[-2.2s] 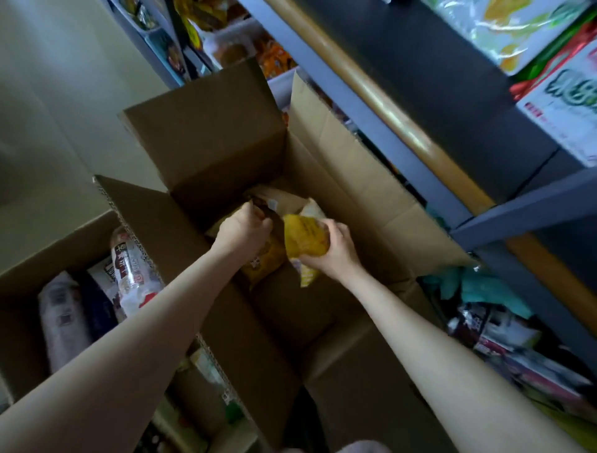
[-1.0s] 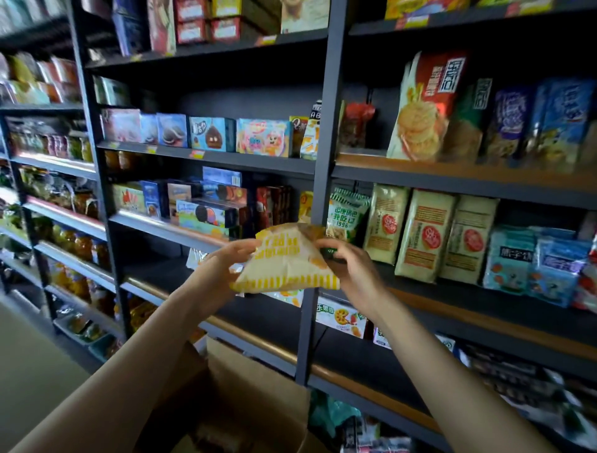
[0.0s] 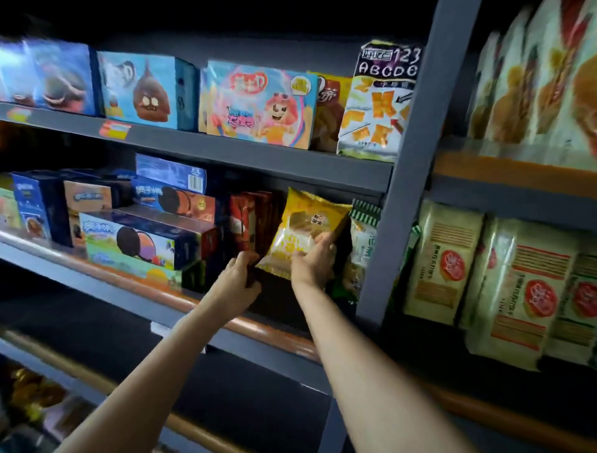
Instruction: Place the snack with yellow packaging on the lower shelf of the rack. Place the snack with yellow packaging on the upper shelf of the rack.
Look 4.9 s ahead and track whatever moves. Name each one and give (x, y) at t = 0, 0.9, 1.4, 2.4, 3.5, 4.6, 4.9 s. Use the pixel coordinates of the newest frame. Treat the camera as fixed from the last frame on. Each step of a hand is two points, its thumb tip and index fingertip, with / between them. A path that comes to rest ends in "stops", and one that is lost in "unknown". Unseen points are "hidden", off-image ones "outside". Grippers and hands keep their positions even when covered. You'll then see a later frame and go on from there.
yellow snack bag: (303, 234) (300, 257) (300, 257) (300, 257) hidden hidden hidden
yellow snack bag: outside outside outside (150, 328) (296, 251) stops
left hand: (256, 281)/(255, 252) outside/(76, 449) outside (148, 403)/(138, 407) outside outside outside
right hand: (300, 253)/(318, 239) outside/(152, 444) outside (144, 394)/(191, 315) outside/(154, 444) outside outside

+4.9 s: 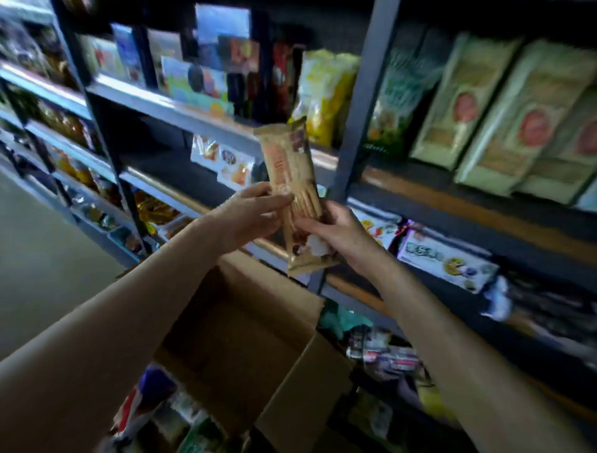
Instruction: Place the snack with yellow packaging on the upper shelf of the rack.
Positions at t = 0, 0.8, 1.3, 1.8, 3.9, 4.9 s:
tan-yellow Franzzi biscuit pack: (297, 196) hidden outside outside outside outside

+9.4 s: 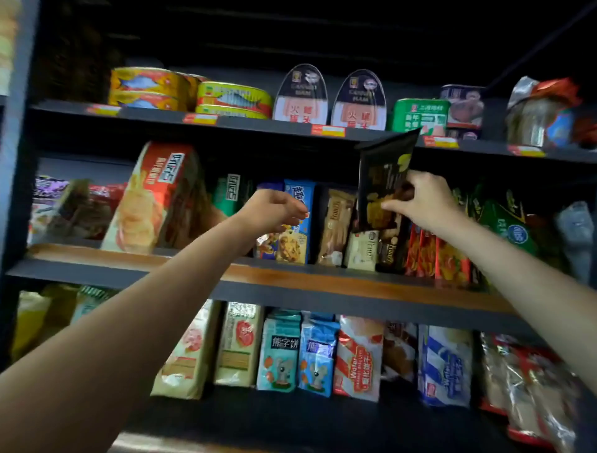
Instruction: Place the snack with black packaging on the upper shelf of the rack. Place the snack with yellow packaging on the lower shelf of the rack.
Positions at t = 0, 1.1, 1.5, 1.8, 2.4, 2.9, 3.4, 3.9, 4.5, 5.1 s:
black Franzzi biscuit pack: (384, 187) (397, 243) (401, 241) (396, 235) stops
pale yellow cracker pack with red logo: hidden hidden hidden hidden hidden hidden hidden hidden outside (255, 357)
left hand: (298, 207)/(308, 213) (359, 264)/(358, 250) (360, 254)/(363, 244) (317, 221)/(319, 218) unknown
right hand: (380, 205)/(386, 187) (396, 244)/(386, 204) (393, 245)/(387, 213) (334, 229)/(338, 200) unknown

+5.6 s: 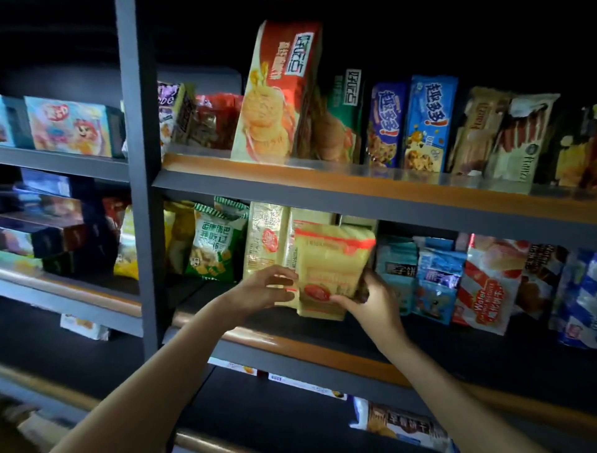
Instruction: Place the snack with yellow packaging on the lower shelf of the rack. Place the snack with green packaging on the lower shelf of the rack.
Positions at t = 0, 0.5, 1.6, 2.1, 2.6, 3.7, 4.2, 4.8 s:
pale yellow cracker pack with red logo: (329, 271) (303, 266) (309, 264) stops
green and white snack bag: outside outside outside outside outside outside (233, 256) (209, 250)
left hand: (294, 294)/(299, 281) (281, 287)/(279, 264) (39, 435)/(48, 402) unknown
right hand: (328, 298)/(343, 272) (310, 271)/(329, 254) (136, 379)/(140, 350) outside outside outside (207, 266)/(257, 247) (201, 254)/(224, 247)

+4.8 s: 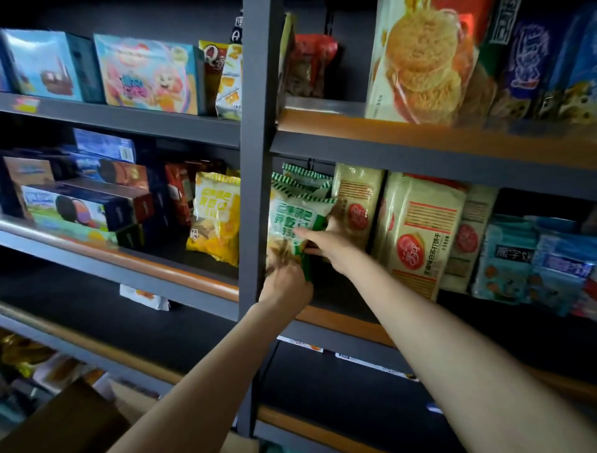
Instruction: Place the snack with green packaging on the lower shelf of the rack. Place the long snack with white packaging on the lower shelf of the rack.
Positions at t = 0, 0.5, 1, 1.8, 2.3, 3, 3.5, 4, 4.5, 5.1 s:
left hand: (304, 280)/(290, 262) (272, 314)/(281, 293) outside outside outside outside outside outside outside outside
right hand: (291, 231)/(309, 222) (327, 240)/(328, 226) outside outside outside outside outside outside outside outside

